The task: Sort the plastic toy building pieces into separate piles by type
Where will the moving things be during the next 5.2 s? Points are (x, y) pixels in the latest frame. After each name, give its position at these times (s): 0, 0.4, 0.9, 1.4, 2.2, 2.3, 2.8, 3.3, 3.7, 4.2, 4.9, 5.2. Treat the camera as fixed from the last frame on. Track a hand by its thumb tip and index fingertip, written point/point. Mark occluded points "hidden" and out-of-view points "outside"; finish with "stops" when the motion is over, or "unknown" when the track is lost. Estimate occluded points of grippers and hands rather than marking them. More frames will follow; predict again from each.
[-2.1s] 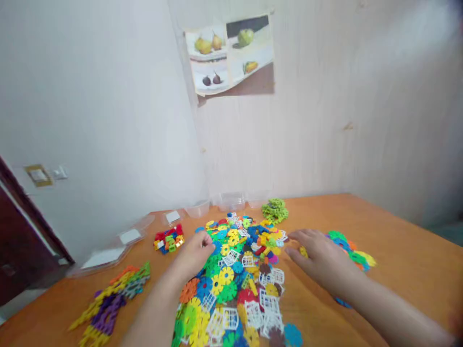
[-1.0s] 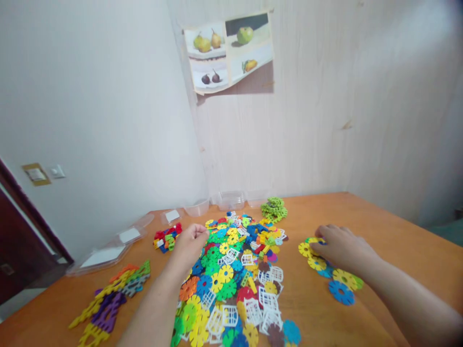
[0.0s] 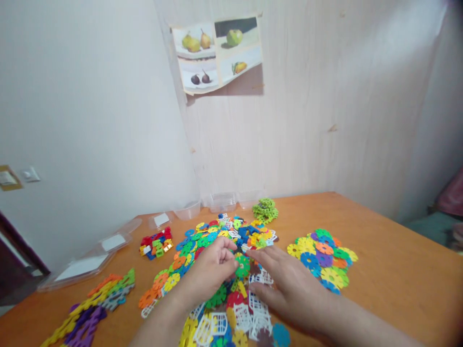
green flower disc: (242, 265) (260, 273) (302, 236) (306, 248) stops
small red block: hidden hidden hidden hidden hidden hidden hidden hidden (250, 251) (208, 248) (163, 245) (143, 244)
left hand: (239, 264)/(237, 253) (255, 270)/(250, 257) (195, 231)/(194, 234) (185, 237)/(185, 240) (199, 234)/(202, 237) (201, 234)/(205, 237) (221, 245)/(221, 239) (235, 254)/(237, 250) (246, 258)/(245, 256) (219, 239)/(220, 244) (138, 250)/(135, 254) (146, 243)/(143, 249)
right hand: (257, 284)/(246, 255) (261, 279)/(253, 270) (300, 238)/(301, 233) (300, 240)/(299, 235) outside/(246, 316) (263, 344)/(244, 313) (253, 301)/(248, 287) (259, 255)/(266, 270) (259, 254)/(265, 269) (258, 258)/(265, 273) stops

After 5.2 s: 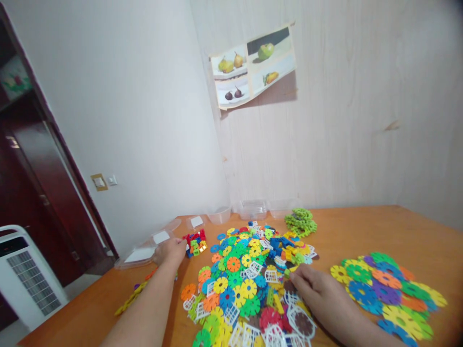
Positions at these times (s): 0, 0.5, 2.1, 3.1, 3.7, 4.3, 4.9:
small red block: (184, 241) (203, 232) (188, 238) hidden hidden hidden hidden
left hand: (186, 240)/(183, 245) (209, 231)/(209, 233) (196, 239)/(195, 238) (199, 229)/(200, 231) (290, 269)/(287, 271) (261, 247)/(262, 252) (183, 241)/(180, 248)
right hand: (293, 275)/(300, 293) (296, 264)/(306, 284) (298, 265)/(302, 281) (299, 262)/(303, 279) (309, 255)/(307, 266) (307, 257)/(306, 267) (303, 261)/(304, 271)

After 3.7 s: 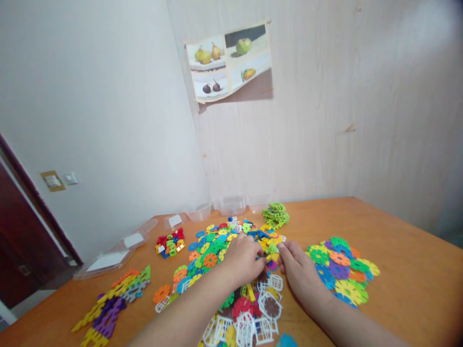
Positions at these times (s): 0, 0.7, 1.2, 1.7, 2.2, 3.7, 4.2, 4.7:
small dark red block: hidden hidden hidden hidden (183, 228) hidden (160, 250) hidden
left hand: (263, 260)/(261, 262) (237, 242)/(238, 246) (158, 242)/(155, 250) unknown
right hand: (279, 245)/(279, 255) (278, 248)/(278, 256) (275, 251)/(276, 260) (274, 254)/(274, 260) (282, 245)/(280, 250) stops

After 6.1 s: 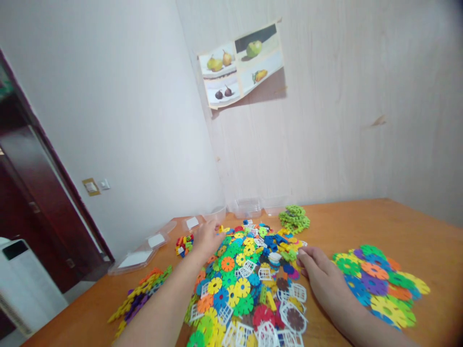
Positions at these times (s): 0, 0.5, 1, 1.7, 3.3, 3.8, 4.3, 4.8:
small yellow block: (221, 229) (190, 237) (194, 238) hidden hidden hidden hidden hidden
left hand: (222, 234)/(221, 228) (193, 240)/(189, 235) unknown

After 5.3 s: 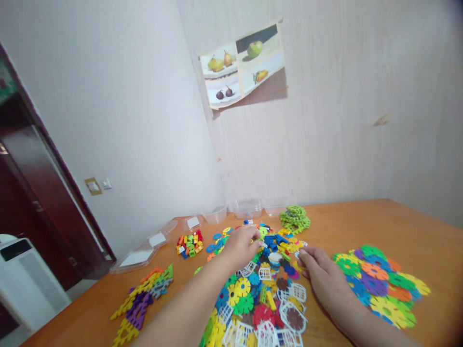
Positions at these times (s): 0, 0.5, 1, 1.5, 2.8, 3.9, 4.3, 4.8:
small lime green block: (259, 241) (183, 236) hidden hidden hidden hidden hidden hidden
left hand: (260, 244)/(260, 243) (181, 239)/(182, 239) (185, 238)/(184, 239) (214, 226)/(215, 226) (286, 249)/(288, 252) (182, 239)/(183, 241) (184, 238)/(186, 240) (200, 262)/(206, 268)

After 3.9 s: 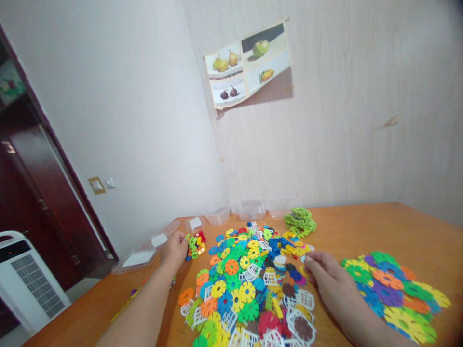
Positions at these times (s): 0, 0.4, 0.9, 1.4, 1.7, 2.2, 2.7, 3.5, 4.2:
orange flower disc: (231, 267) (231, 267) (231, 267) (231, 267) (231, 267) (231, 267) (232, 267) (233, 268) (238, 255)
left hand: (185, 240)/(185, 242) (187, 239)/(189, 241) (203, 264)/(209, 270) (218, 245)/(226, 251) (208, 231)/(220, 239) (229, 245)/(235, 246) (237, 251)/(240, 251) (237, 269)/(234, 260) (235, 250)/(236, 246)
right hand: (305, 260)/(305, 261) (306, 260)/(305, 260) (308, 263)/(304, 260) (306, 259)/(304, 261) (307, 259)/(305, 262) (309, 258)/(307, 264) (297, 276)/(300, 284) (292, 298)/(290, 296) (290, 290)/(289, 293)

